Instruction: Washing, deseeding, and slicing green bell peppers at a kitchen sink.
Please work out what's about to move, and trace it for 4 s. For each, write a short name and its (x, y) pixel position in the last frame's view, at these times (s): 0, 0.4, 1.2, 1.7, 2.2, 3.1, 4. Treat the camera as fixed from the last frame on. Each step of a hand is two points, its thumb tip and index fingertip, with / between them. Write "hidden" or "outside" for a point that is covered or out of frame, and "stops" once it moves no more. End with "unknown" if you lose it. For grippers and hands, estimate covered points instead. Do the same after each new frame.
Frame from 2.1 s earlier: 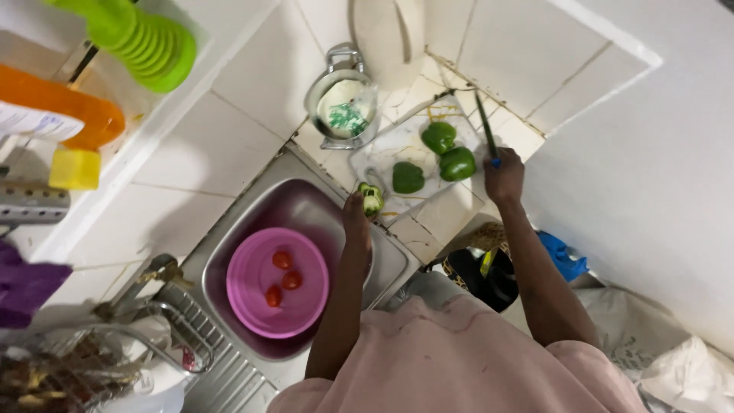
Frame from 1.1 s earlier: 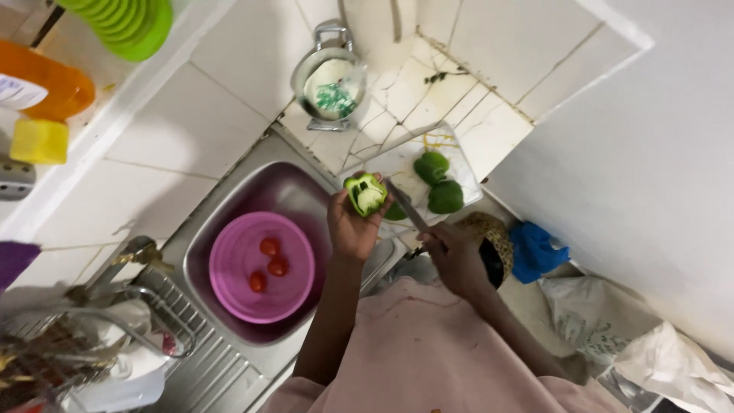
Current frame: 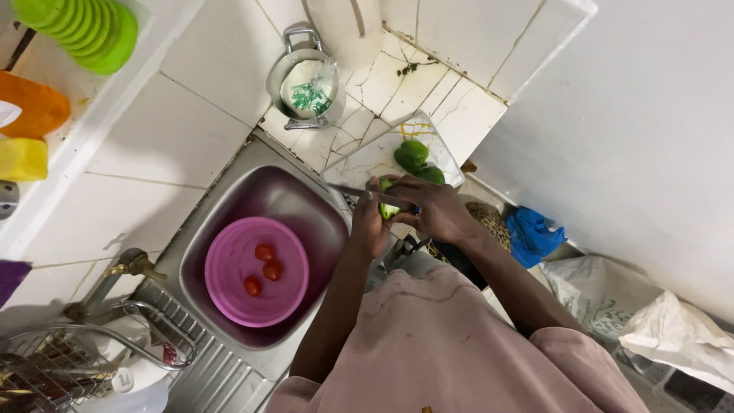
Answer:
blue-handled knife: (373, 196) (370, 195) (362, 181) (366, 162) (428, 169) (456, 131) (409, 124)
green bell pepper half: (388, 201) (386, 201) (377, 197) (380, 200) (368, 199) (394, 169) (396, 166)
pepper core with stem: hidden hidden hidden (380, 193) (409, 178) (434, 139) (400, 154)
left hand: (374, 179)/(392, 177) (379, 177)/(392, 180) (368, 176)/(377, 182) (362, 184)/(377, 186) (349, 182)/(363, 184) (377, 151)/(381, 148) (343, 211)/(335, 213)
right hand: (383, 223)/(386, 198) (387, 222)/(383, 197) (373, 211)/(386, 200) (372, 199)/(389, 198) (408, 185)/(414, 181) (431, 145)/(444, 140) (398, 159)/(405, 149)

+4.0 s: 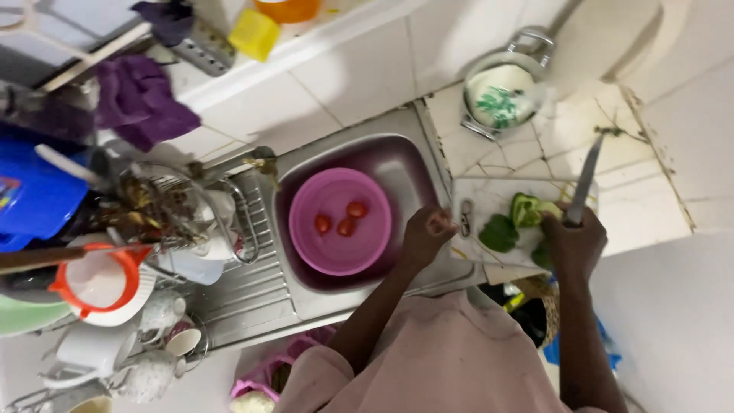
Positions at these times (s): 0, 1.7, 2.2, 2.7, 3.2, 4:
blue-handled knife: (583, 189) hidden hidden hidden (531, 239) (483, 260)
pepper core with stem: (550, 211) hidden hidden hidden (519, 202) (464, 245)
left hand: (457, 226)/(447, 222) (265, 309)/(265, 317) (211, 318)/(204, 302) (177, 321)/(174, 311) (209, 323)/(209, 325) (155, 312)/(77, 311)

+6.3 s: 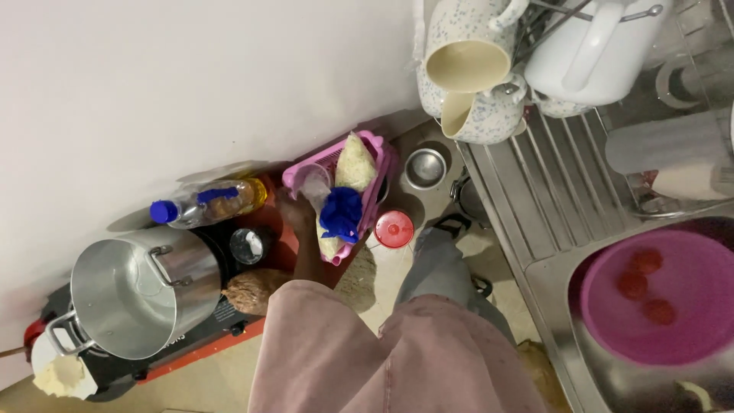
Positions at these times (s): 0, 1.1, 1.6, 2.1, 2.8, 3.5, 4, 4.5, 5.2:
blue-handled knife: hidden hidden (699, 412) outside outside outside outside outside outside
clear plastic container: (311, 184) (317, 176) (299, 172) (499, 225) outside outside stops
pepper core with stem: hidden hidden (685, 384) outside outside outside outside stops
left hand: (300, 188)/(287, 184) (309, 170)/(297, 173) (310, 181)/(281, 155) (449, 215)/(443, 194) outside outside outside outside outside

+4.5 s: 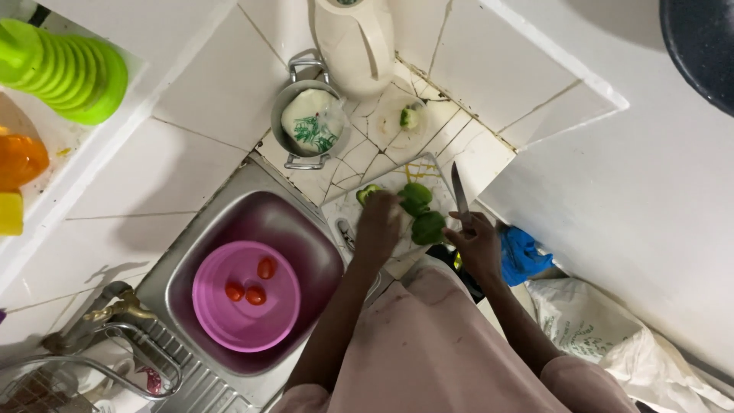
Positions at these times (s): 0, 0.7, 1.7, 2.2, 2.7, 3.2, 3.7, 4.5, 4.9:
blue-handled knife: (462, 206) (451, 194) (403, 205) (424, 240) (394, 240) (381, 217) (375, 214) (383, 209) (413, 229)
green bell pepper half: (414, 198) (418, 203) (438, 234) (440, 235) (452, 235) (440, 225) (435, 226) (426, 226) (410, 232)
left hand: (396, 211)/(401, 200) (383, 205)/(410, 169) (413, 252)/(403, 200) (404, 258)/(389, 184) (414, 253)/(397, 192) (403, 237)/(382, 186) (400, 232)/(385, 186) (395, 230)/(380, 189) (381, 234)/(371, 196)
right hand: (443, 229)/(451, 215) (454, 213)/(445, 219) (421, 221)/(431, 234) (439, 247)/(418, 238) (416, 247)/(411, 239) (404, 233)/(401, 227) (406, 230)/(403, 230) (397, 234)/(395, 236) (421, 247)/(423, 246)

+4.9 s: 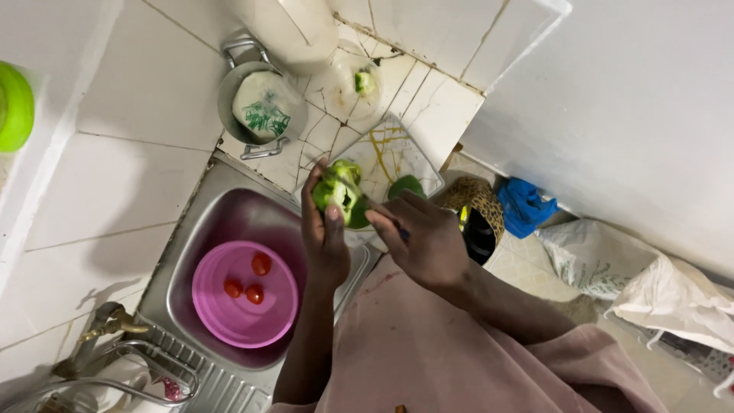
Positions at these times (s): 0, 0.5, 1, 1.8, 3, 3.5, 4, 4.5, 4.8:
blue-handled knife: (361, 198) (323, 222) (342, 194) (348, 134) (384, 152) (359, 162) (425, 132) (381, 92) (373, 125)
green bell pepper half: (337, 201) (349, 207) (358, 204) (353, 181) (353, 210) (343, 202) (349, 196) (347, 196) (355, 199)
pale pepper core piece: hidden hidden hidden hidden (367, 200) (351, 193) (381, 147) (339, 108) (339, 108)
left hand: (331, 210)/(319, 173) (344, 221)/(349, 180) (353, 194)/(355, 161) (363, 188)/(359, 158) (365, 215)/(366, 194) (366, 201)/(358, 186) (365, 193)/(357, 179) (354, 208)/(346, 172) (360, 220)/(348, 177)
right hand: (371, 215)/(377, 215) (351, 222)/(343, 198) (376, 196)/(347, 174) (361, 170)/(361, 155) (368, 202)/(372, 190) (349, 198)/(355, 180) (387, 153)/(392, 144) (363, 113)/(367, 112) (349, 203)/(348, 176)

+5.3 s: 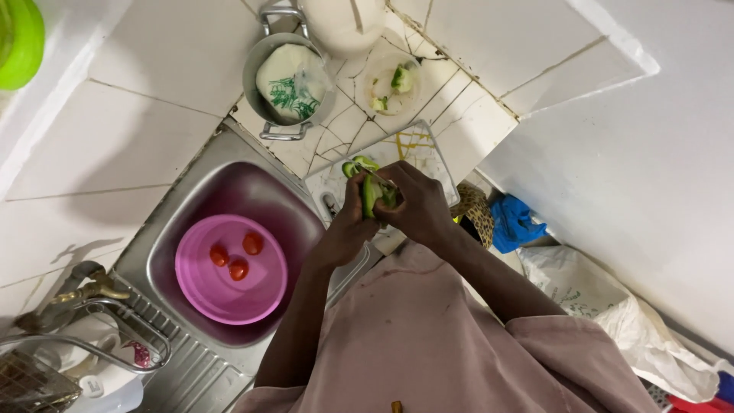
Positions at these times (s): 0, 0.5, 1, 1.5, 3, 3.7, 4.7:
blue-handled knife: (384, 182) (406, 163) (429, 142) (434, 88) (444, 95) (391, 144) (416, 191)
green bell pepper half: (376, 195) (378, 191) (383, 197) (375, 191) (360, 179) (358, 174) (369, 190)
left hand: (374, 225)/(373, 178) (378, 215)/(381, 169) (379, 218)/(378, 169) (379, 216)/(368, 164) (376, 202)/(352, 159) (368, 199)/(351, 154) (380, 212)/(358, 173)
right hand: (369, 201)/(377, 179) (380, 185)/(388, 180) (400, 178)/(401, 167) (397, 102)/(403, 98) (400, 128)/(401, 117) (372, 182)/(384, 163) (387, 194)/(389, 192)

